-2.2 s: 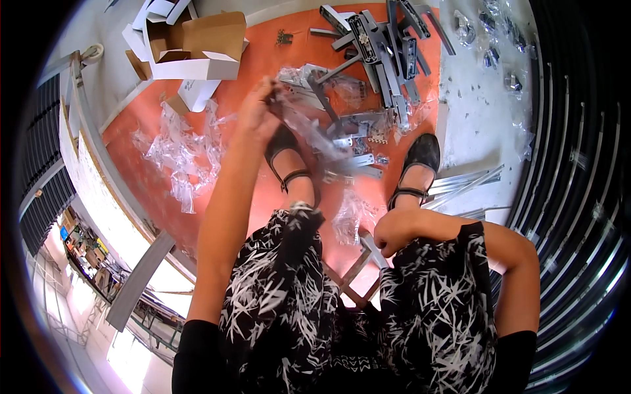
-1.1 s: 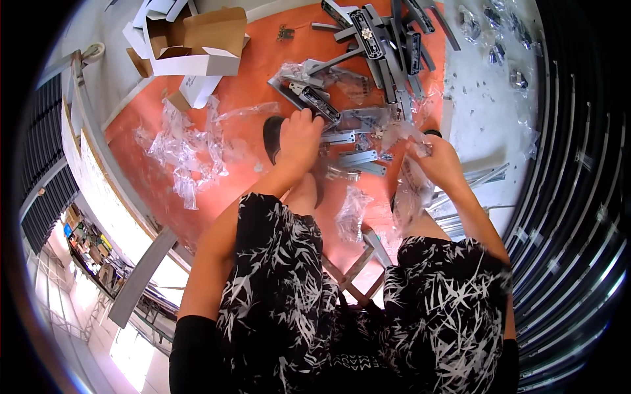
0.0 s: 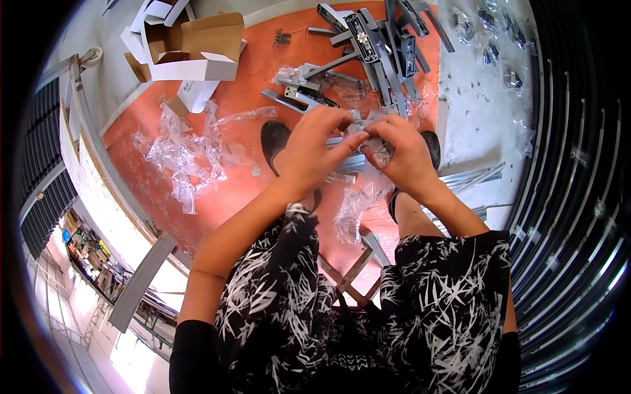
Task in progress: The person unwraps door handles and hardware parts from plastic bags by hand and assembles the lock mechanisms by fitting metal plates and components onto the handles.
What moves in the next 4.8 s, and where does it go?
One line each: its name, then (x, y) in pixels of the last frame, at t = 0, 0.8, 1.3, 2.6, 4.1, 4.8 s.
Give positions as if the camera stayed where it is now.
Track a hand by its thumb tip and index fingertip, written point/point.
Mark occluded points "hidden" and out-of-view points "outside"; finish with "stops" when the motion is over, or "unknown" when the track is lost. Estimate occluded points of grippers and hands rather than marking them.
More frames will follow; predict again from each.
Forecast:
gray metal lever handle: (361, 133) (375, 133) (371, 138) (329, 144) (389, 72) (389, 72)
gray metal lever handle: (296, 79) (296, 79) (296, 79) (296, 79) (300, 80) (338, 153)
clear plastic bag: (375, 177) (378, 197) (385, 191) (362, 191) (414, 209) (417, 202)
clear plastic bag: (363, 133) (371, 128) (377, 143) (314, 127) (393, 135) (404, 118)
clear plastic bag: (293, 76) (293, 76) (293, 76) (293, 76) (304, 76) (330, 158)
left hand: (354, 134)/(350, 119) (349, 156)/(355, 142) (351, 155)/(355, 146) (262, 68)/(277, 81) (287, 83)/(293, 68) (296, 173)/(313, 163)
right hand: (370, 149)/(371, 136) (368, 166)/(378, 154) (375, 161)/(378, 146) (347, 176)/(347, 138) (407, 157)/(405, 144) (391, 145)/(395, 100)

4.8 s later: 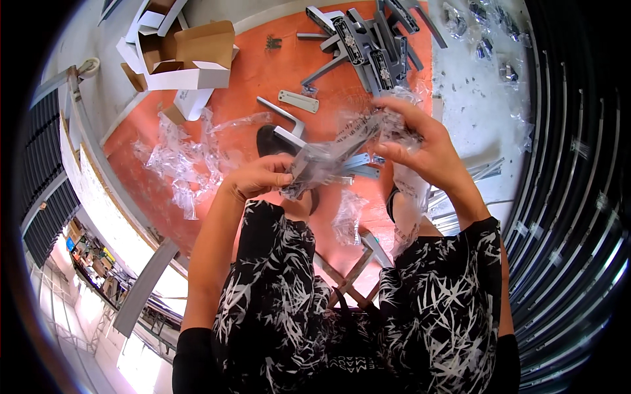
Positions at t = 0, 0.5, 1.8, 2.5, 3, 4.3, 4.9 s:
gray metal lever handle: (330, 156) (354, 136) (332, 178) (339, 146) (315, 138) (322, 132) (322, 132)
clear plastic bag: (410, 202) (381, 196) (390, 262) (436, 182) (424, 181) (375, 223) (337, 244)
clear plastic bag: (394, 118) (379, 86) (404, 211) (433, 90) (430, 119) (343, 162) (289, 195)
clear plastic bag: (323, 161) (351, 133) (346, 187) (372, 144) (356, 124) (336, 152) (285, 190)
left hand: (290, 177)/(308, 167) (347, 136)/(354, 126) (325, 181)/(341, 146) (332, 168)/(333, 142) (308, 155)/(299, 141) (343, 143)/(343, 123) (324, 191)/(331, 152)
right hand: (382, 146)/(385, 100) (362, 138)/(368, 131) (381, 224)/(393, 220) (424, 137)/(436, 138) (409, 137)/(413, 129) (348, 182)/(347, 180) (332, 193)/(320, 175)

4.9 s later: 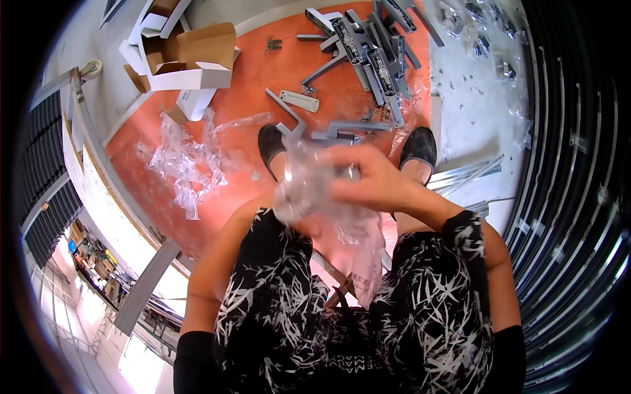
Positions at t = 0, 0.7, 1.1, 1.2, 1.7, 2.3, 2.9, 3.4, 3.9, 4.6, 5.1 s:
gray metal lever handle: (345, 131) (345, 131) (345, 131) (345, 131) (345, 131) (345, 131) (352, 116) (318, 134) (324, 136) (309, 144) (303, 138)
clear plastic bag: (355, 241) (172, 128) (175, 118) stops
clear plastic bag: (308, 187) (178, 130) hidden hidden hidden hidden hidden hidden hidden hidden hidden
clear plastic bag: (304, 182) (171, 129) hidden hidden hidden hidden hidden hidden hidden hidden hidden
small clear plastic bag: (350, 227) (350, 227) (350, 227) (350, 227) (365, 212) (318, 163) hidden hidden hidden hidden hidden
left hand: (344, 185)/(353, 146) (180, 148)/(164, 133) (209, 126)/(183, 108) (263, 130)/(256, 109) (368, 197)/(373, 191) (322, 168)/(330, 154) (288, 123)/(285, 112) (332, 117)/(339, 110) (348, 136)/(346, 120) (327, 154)/(325, 148) (321, 140)/(322, 131)
right hand: (352, 188)/(341, 168) (429, 157)/(430, 138) (422, 160)/(417, 137) (430, 154)/(426, 143) (431, 149)/(430, 143) (339, 214)/(332, 211) (388, 121)/(390, 113) (354, 163)/(352, 150) (358, 165)/(362, 159) (406, 142)/(412, 137) (404, 128)/(401, 116)

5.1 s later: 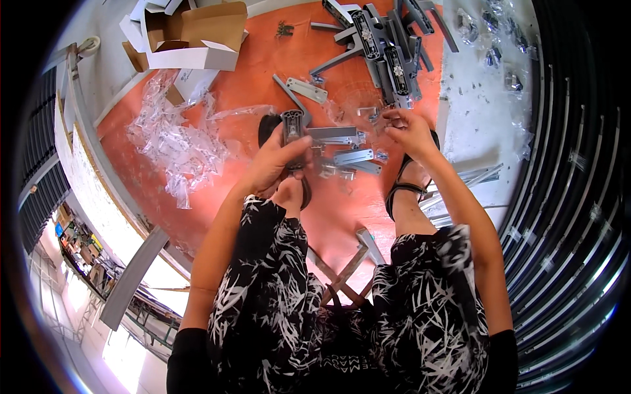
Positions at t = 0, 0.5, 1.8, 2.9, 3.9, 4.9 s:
gray metal lever handle: (294, 136) (330, 144) (337, 130) (279, 121) (309, 130) (327, 150)
slotted gray cover plate: hidden hidden hidden (357, 143) (384, 135) (340, 149)
small metal fork piece: (392, 120) (351, 136) (343, 132) (280, 121) (311, 129) hidden
left hand: (309, 138)/(309, 130) (315, 122)/(345, 135) (331, 164)/(344, 114) (283, 133)/(290, 107) (314, 146)/(321, 117) (345, 160)/(348, 126)
right hand: (387, 128)/(384, 116) (365, 140)/(360, 127) (347, 139)/(361, 144) (362, 159)/(362, 155) (383, 140)/(378, 135) (347, 143)/(337, 115)

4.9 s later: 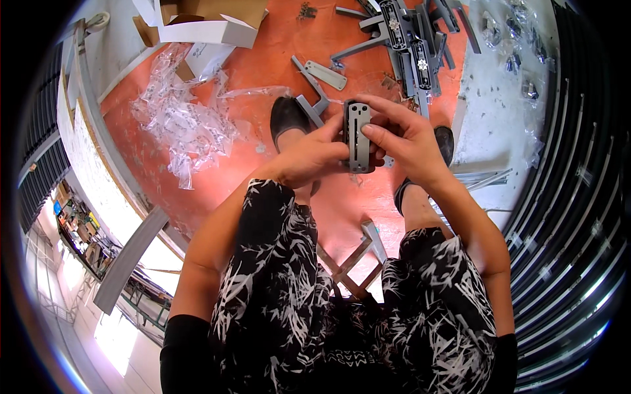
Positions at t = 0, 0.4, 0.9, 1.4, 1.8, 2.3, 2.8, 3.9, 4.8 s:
gray metal lever handle: (421, 64) (421, 64) (421, 64) (421, 64) (421, 64) (421, 64) (421, 64) (421, 64) (442, 61)
gray metal lever handle: (351, 136) (356, 140) (367, 137) (337, 145) (354, 142) (361, 145) (389, 151) (473, 57) (476, 58)
slotted gray cover plate: (359, 137) (362, 140) (373, 137) (342, 144) (359, 142) (365, 146) (388, 150) (470, 51) (477, 51)
left hand: (365, 149)/(368, 114) (367, 153)/(373, 121) (352, 160)/(373, 124) (353, 159)/(366, 128) (359, 166)/(369, 134) (364, 172)/(376, 138) (346, 166)/(362, 135) (329, 131)/(335, 126) (327, 114)/(332, 113)
right hand: (368, 131)/(358, 101) (366, 131)/(368, 106) (365, 134)/(370, 109) (362, 133)/(367, 113) (363, 135)/(370, 113) (364, 132)/(362, 120) (375, 139)/(377, 133) (486, 57)/(493, 56) (429, 91)/(431, 90)

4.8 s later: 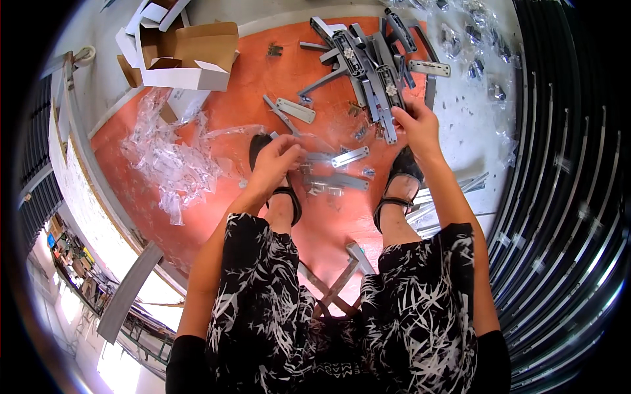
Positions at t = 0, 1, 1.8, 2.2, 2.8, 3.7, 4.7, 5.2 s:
gray metal lever handle: (390, 89) (346, 156) (327, 164) (268, 127) (255, 141) (322, 145) (308, 149) (290, 143)
small metal fork piece: hidden hidden hidden hidden (390, 138) (326, 147) (309, 152) (289, 142)
left hand: (300, 147)/(305, 145) (326, 173)/(334, 124) (341, 185)/(338, 149) (288, 133)/(283, 119) (265, 136)/(261, 129) (320, 175)/(325, 130) (306, 161)/(310, 138) (293, 150)/(295, 131)
right hand: (393, 113)/(396, 112) (358, 177)/(355, 166) (344, 185)/(348, 167) (360, 153)/(359, 142) (382, 142)/(387, 138) (332, 150)/(339, 153) (323, 164)/(327, 166) (389, 134)/(396, 125)

